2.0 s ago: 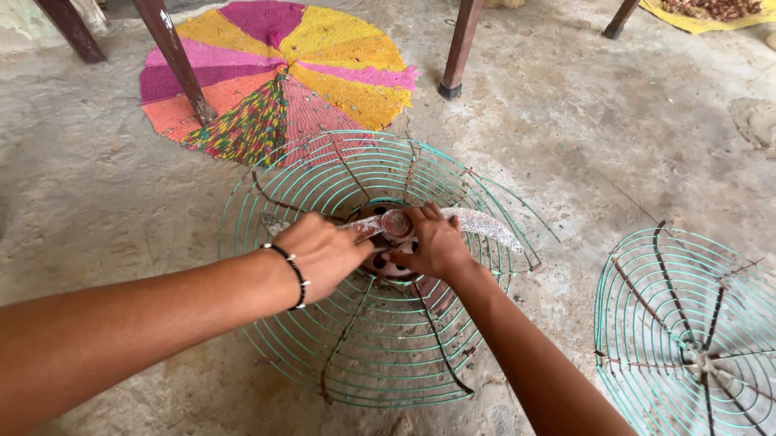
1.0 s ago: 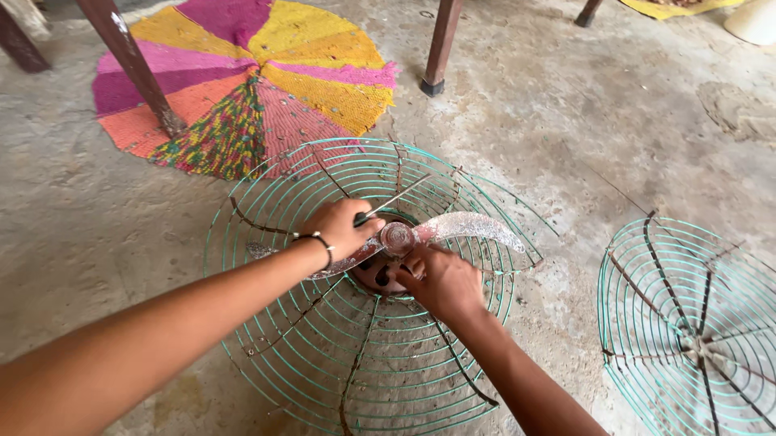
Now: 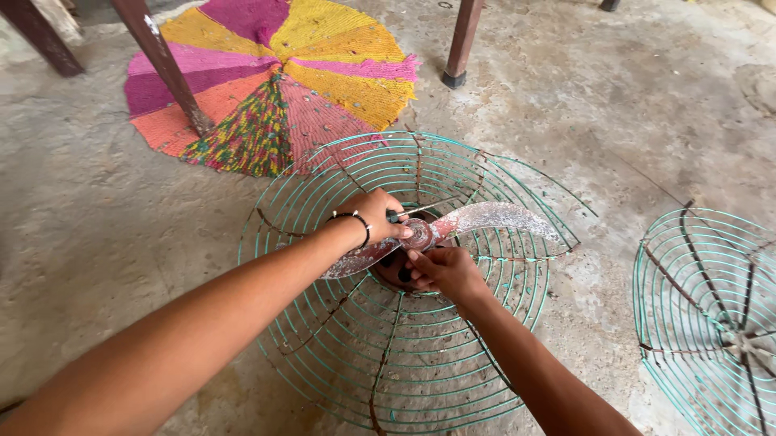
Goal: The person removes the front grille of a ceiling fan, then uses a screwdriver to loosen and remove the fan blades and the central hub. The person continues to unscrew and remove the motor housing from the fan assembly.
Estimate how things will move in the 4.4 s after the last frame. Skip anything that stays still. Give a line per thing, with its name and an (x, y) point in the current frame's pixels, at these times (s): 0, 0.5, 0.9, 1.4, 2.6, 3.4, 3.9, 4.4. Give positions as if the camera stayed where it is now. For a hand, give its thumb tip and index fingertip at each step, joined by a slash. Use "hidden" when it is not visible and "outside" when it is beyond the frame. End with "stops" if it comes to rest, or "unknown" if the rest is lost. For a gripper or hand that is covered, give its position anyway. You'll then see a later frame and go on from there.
right hand: (412, 255)/(411, 269) (415, 257)/(399, 260) (414, 256)/(405, 262) (412, 260)/(424, 260) (412, 251)/(410, 262) (417, 258)/(431, 258) (417, 256)/(426, 258) (417, 253)/(421, 260)

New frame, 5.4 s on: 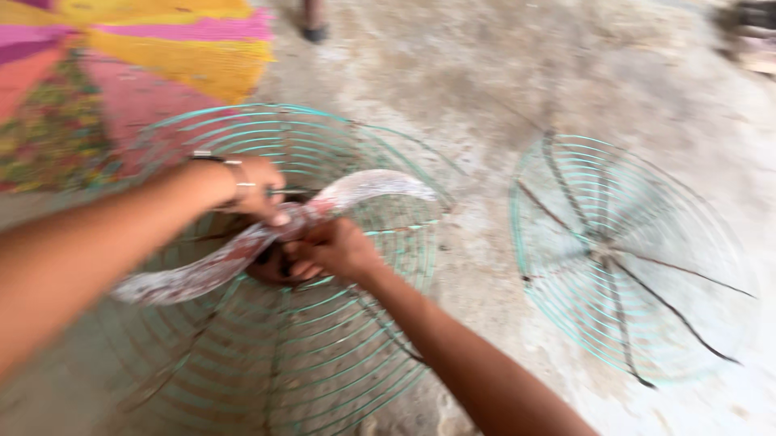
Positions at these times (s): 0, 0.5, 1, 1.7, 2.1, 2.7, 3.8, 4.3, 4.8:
screwdriver with dark green handle: (276, 194) (238, 205) (252, 200) (280, 190) (265, 209) (198, 253) (205, 271) (212, 275) (217, 277)
worn red and silver fan blade: (289, 219) (276, 231) (271, 227) (296, 204) (287, 220) (271, 214) (262, 204) stops
left hand: (281, 227)/(271, 204) (251, 238)/(242, 222) (255, 262)/(240, 252) (276, 213)/(263, 191) (245, 227)/(243, 206) (110, 314)/(184, 252) (148, 324)/(199, 265) (164, 324)/(206, 270) (180, 326)/(202, 277)
right hand: (291, 246)/(295, 257) (290, 255)/(296, 267) (296, 257)/(303, 271) (293, 245)/(307, 243) (292, 267)/(287, 236) (308, 239)/(245, 201) (298, 225)/(252, 191) stops

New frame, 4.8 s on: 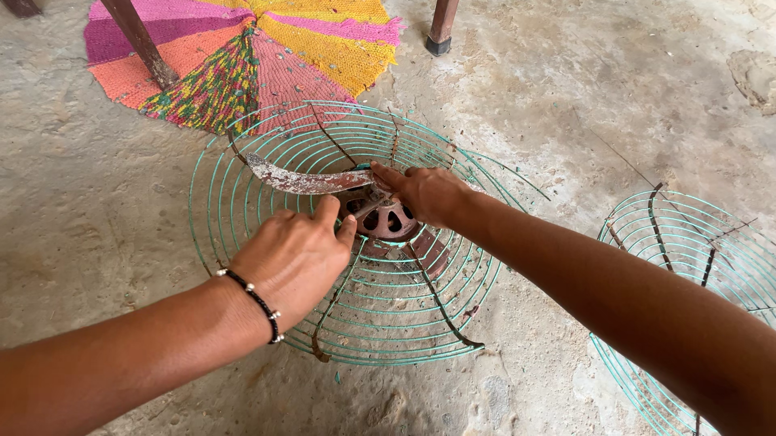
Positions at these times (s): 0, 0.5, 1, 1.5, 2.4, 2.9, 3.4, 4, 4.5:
screwdriver with dark green handle: (348, 220) (358, 216) (348, 257) (352, 257) (345, 243) (333, 238) (342, 217) (345, 218) (351, 234)
left hand: (316, 250)/(336, 218) (327, 253)/(336, 222) (359, 258)/(359, 269) (350, 262)/(364, 271) (358, 254)/(347, 252) (306, 261)/(309, 240) (302, 252)/(337, 211) (306, 257)/(339, 215) (331, 290)/(348, 226)
right hand: (401, 198)/(373, 163) (389, 209)/(373, 162) (384, 205)/(375, 161) (387, 202)/(374, 161) (396, 197)/(378, 156) (415, 191)/(376, 157) (407, 200)/(374, 161) (406, 199)/(374, 158) (409, 193)/(376, 153)

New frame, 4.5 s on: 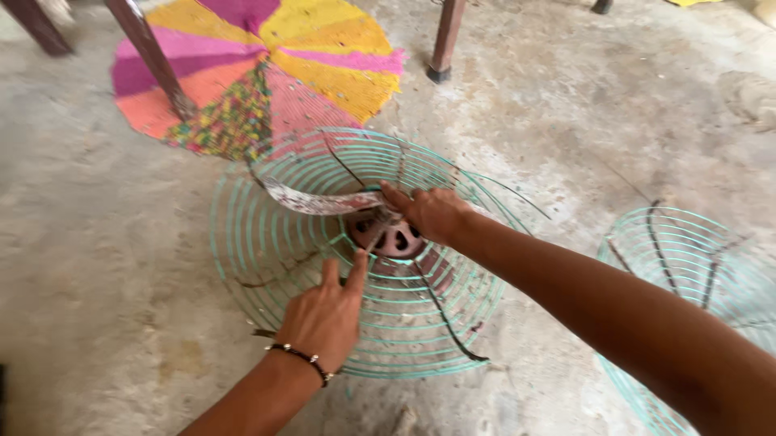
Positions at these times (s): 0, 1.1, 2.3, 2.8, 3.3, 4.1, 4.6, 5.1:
screwdriver with dark green handle: (363, 257) (369, 263) (358, 285) (357, 290) (353, 286) stops
left hand: (345, 310)/(359, 249) (357, 310)/(370, 253) (359, 290)/(364, 267) (353, 283)/(376, 272) (348, 275)/(375, 269) (349, 270)/(375, 264) stops

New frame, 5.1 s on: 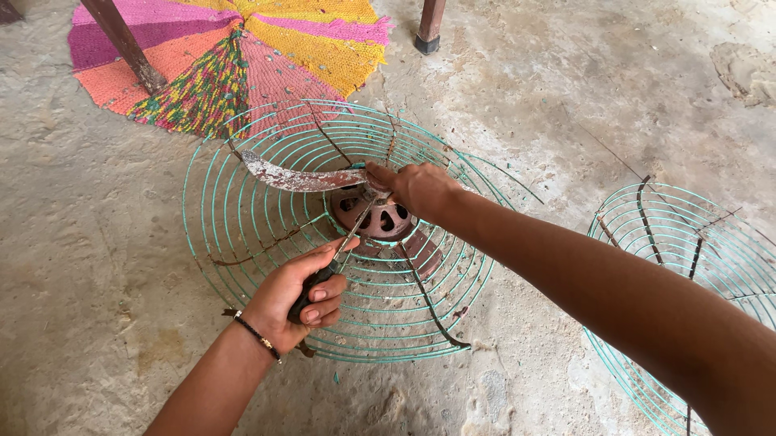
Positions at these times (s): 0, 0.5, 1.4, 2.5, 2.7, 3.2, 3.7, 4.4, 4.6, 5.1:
screwdriver with dark green handle: (332, 264) (348, 263) hidden (267, 192) (276, 202) (276, 141) (316, 177) (326, 225) (324, 214) (329, 215)
worn red and silver fan blade: (375, 178) (377, 176) (369, 197) (374, 196) (381, 198) (371, 193) (385, 194) (373, 196) stops
left hand: (328, 250)/(357, 243) (359, 273)/(354, 239) (293, 175)/(325, 153) (248, 202)/(265, 177) (268, 215)/(269, 191) (267, 156)/(280, 134) (322, 192)/(291, 184) (323, 257)/(307, 226) (319, 246)/(307, 213) (325, 250)/(313, 218)
right hand: (399, 197)/(370, 160) (403, 194)/(370, 160) (424, 245)/(404, 179) (468, 286)/(474, 269) (462, 255)/(429, 219) (374, 224)/(383, 181) (452, 231)/(444, 177) (456, 187)/(459, 157) (461, 197)/(468, 167) (427, 303)/(422, 237)

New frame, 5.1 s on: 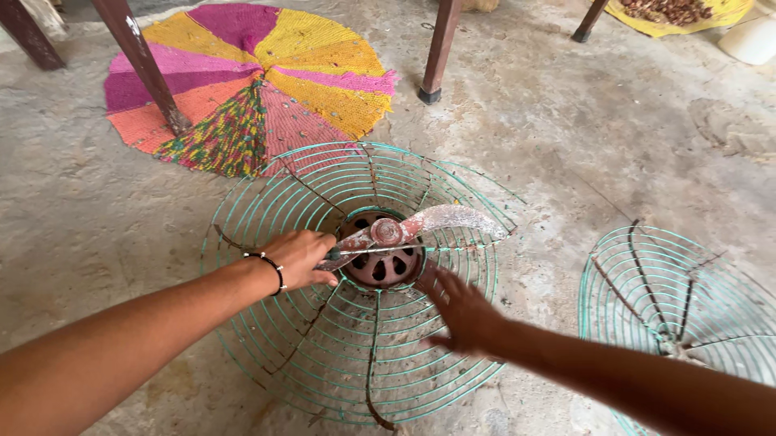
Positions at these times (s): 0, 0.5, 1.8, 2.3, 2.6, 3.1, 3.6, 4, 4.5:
screwdriver with dark green handle: (339, 252) (353, 276) (338, 260) (346, 237) (380, 239) (380, 249) (383, 258) (386, 264) (380, 246)
left hand: (335, 284)/(324, 254) (344, 299)/(332, 263) (327, 292)/(320, 251) (350, 278)/(324, 238) (367, 280)/(367, 227) (358, 265)/(373, 238) (353, 261)/(374, 241) (356, 260)/(374, 244) (367, 268)/(374, 235)
right hand: (432, 337)/(426, 273) (442, 363)/(425, 288) (442, 363)/(421, 284) (440, 362)/(397, 285) (443, 363)/(396, 285) (441, 355)/(402, 289) (440, 359)/(400, 289) (447, 348)/(401, 287) (450, 354)/(404, 284)

